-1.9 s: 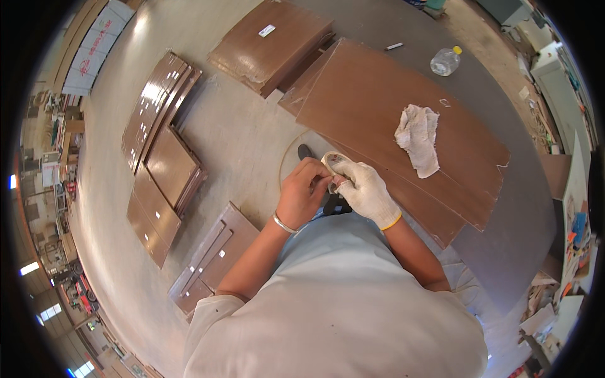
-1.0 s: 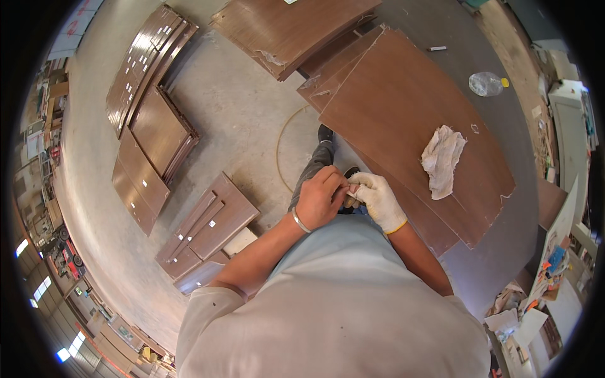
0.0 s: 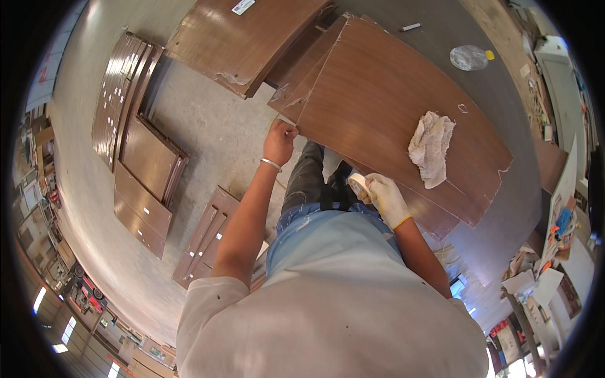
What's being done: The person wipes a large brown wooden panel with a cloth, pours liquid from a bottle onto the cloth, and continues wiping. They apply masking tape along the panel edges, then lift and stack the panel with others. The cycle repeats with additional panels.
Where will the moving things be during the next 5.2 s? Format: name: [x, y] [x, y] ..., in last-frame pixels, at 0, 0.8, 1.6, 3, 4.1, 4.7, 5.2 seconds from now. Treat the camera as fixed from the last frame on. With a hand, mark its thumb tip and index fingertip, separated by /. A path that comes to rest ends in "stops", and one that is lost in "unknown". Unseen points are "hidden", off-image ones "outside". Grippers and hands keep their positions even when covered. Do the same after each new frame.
masking tape roll: [359, 187] [358, 189] [359, 192] [369, 192] [385, 218] [359, 172] [304, 89]
left hand: [294, 132]/[294, 130] [294, 130]/[291, 126] [297, 129]/[295, 128] [293, 120]/[291, 117] [302, 108]/[306, 113] [306, 126]/[313, 129] [312, 134]/[312, 129]
right hand: [370, 183]/[361, 185] [367, 182]/[358, 185] [367, 185]/[359, 189] [381, 183]/[371, 183] [395, 206]/[386, 205] [369, 165]/[361, 164] [315, 99]/[316, 93]

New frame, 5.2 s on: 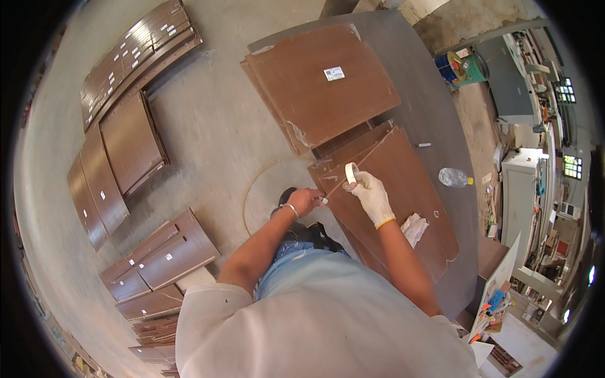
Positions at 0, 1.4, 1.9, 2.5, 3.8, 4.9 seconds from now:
masking tape roll: [352, 174] [332, 100] stops
white wiping cloth: [413, 229] [404, 165] [425, 271] [412, 318] hidden hidden
large brown wooden panel: [397, 197] [397, 197] [397, 197] [397, 197] [401, 269] [343, 249]
left hand: [321, 203]/[321, 198] [271, 242]/[268, 236] [284, 214]/[278, 218] [306, 170]/[294, 171] [273, 255]/[268, 241] [259, 238]/[268, 232]
right hand: [353, 183]/[351, 177] [383, 176]/[388, 167] [409, 264]/[421, 263] [398, 318]/[404, 319] [454, 309]/[453, 302] [440, 237]/[428, 235]

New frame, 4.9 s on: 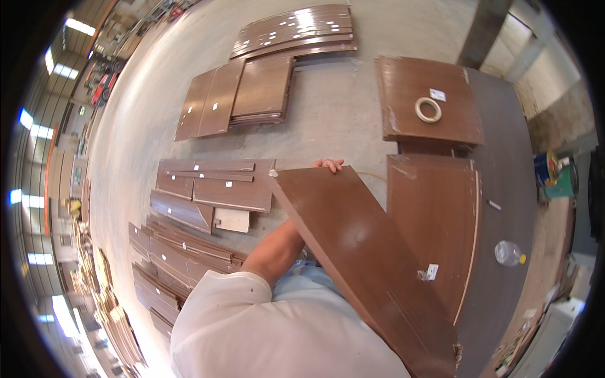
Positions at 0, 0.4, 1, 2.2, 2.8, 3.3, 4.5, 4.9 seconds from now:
large brown wooden panel: [373, 260] [316, 207] [260, 103] [265, 88] [266, 88] [265, 88] stops
left hand: [318, 169]/[328, 166] [237, 156]/[243, 150] [195, 194]/[199, 190] [256, 150]/[262, 158] [265, 145]/[273, 154] [264, 143]/[272, 151] [265, 180]/[266, 184] [252, 163]/[254, 166]
right hand: [465, 314]/[455, 307] [481, 240]/[469, 235] [360, 15]/[358, 20] [280, 52]/[285, 49] [282, 51]/[288, 47] [291, 57]/[296, 48] [288, 125]/[294, 126] [301, 112]/[301, 114]

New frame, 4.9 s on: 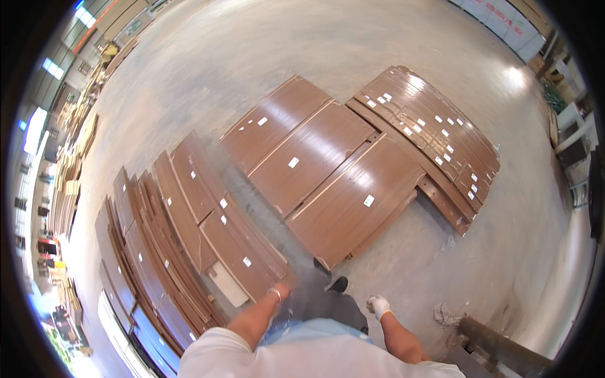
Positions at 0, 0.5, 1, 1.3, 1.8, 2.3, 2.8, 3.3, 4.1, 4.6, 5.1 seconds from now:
large brown wooden panel: [357, 197] [357, 197] [357, 197] [357, 197] [357, 197] [357, 197] [357, 197] [357, 197] [365, 206] [365, 209] [365, 217]
left hand: [286, 292]/[285, 291] [270, 269]/[269, 271] [230, 219]/[229, 219] [241, 147]/[241, 143] [270, 100]/[262, 97] [274, 96]/[266, 94] [251, 120]/[245, 113] [251, 187]/[248, 199] [251, 183]/[243, 189] [250, 182]/[238, 187] [250, 181]/[238, 185]
right hand: [368, 299]/[366, 297] [368, 294]/[367, 291] [337, 265]/[337, 263] [311, 202]/[316, 199] [351, 200]/[365, 202] [355, 207]/[368, 207] [351, 203]/[364, 203] [337, 207]/[354, 205] [350, 253]/[364, 271] [350, 258]/[351, 267] [354, 265]/[353, 275]

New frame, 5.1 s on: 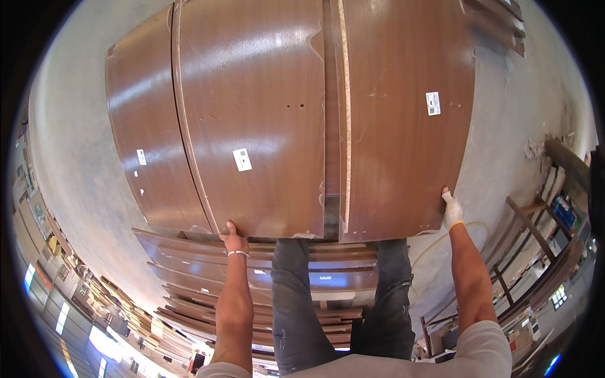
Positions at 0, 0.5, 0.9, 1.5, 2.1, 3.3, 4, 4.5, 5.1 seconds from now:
large brown wooden panel: [408, 106] [407, 109] [408, 107] [422, 105] [407, 101] stops
large brown wooden panel: [253, 112] [262, 111] [267, 110] [289, 124] [299, 92] [312, 89] [316, 87] [309, 89] [297, 98]
large brown wooden panel: [147, 128] [147, 128] [147, 128] [147, 128] [158, 147] [183, 137] [189, 129] [197, 124] [197, 130]
left hand: [227, 220]/[223, 229] [233, 220]/[230, 226] [237, 220]/[232, 226] [248, 216]/[238, 226] [206, 216]/[210, 219] [220, 211]/[220, 212] [219, 213]/[218, 214] [222, 213]/[223, 213] [168, 206]/[161, 208]
right hand: [444, 186]/[444, 190] [440, 188]/[444, 190] [440, 188]/[441, 192] [451, 185]/[445, 189] [368, 188]/[378, 162] [342, 237]/[352, 220] [330, 233]/[337, 215] [310, 245]/[314, 230] [240, 236]/[247, 236]

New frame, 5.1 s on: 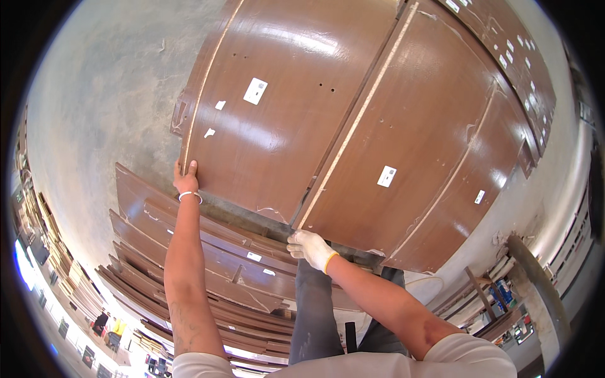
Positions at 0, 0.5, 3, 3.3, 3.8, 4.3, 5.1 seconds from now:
white wiping cloth: hidden hidden outside outside [387, 377] [422, 368] [451, 346]
large brown wooden panel: [406, 142] [388, 131] hidden hidden hidden hidden hidden
large brown wooden panel: [279, 99] [259, 71] hidden hidden hidden hidden hidden
left hand: [196, 161]/[180, 159] [215, 176]/[199, 179] [450, 344]/[450, 342] [447, 343]/[450, 341] [457, 341]/[462, 339] [454, 346]/[462, 342] [445, 350]/[453, 344]
right hand: [295, 234]/[291, 235] [347, 257]/[343, 250] outside outside [385, 377]/[381, 377] [419, 366]/[420, 367] [449, 342]/[451, 343]

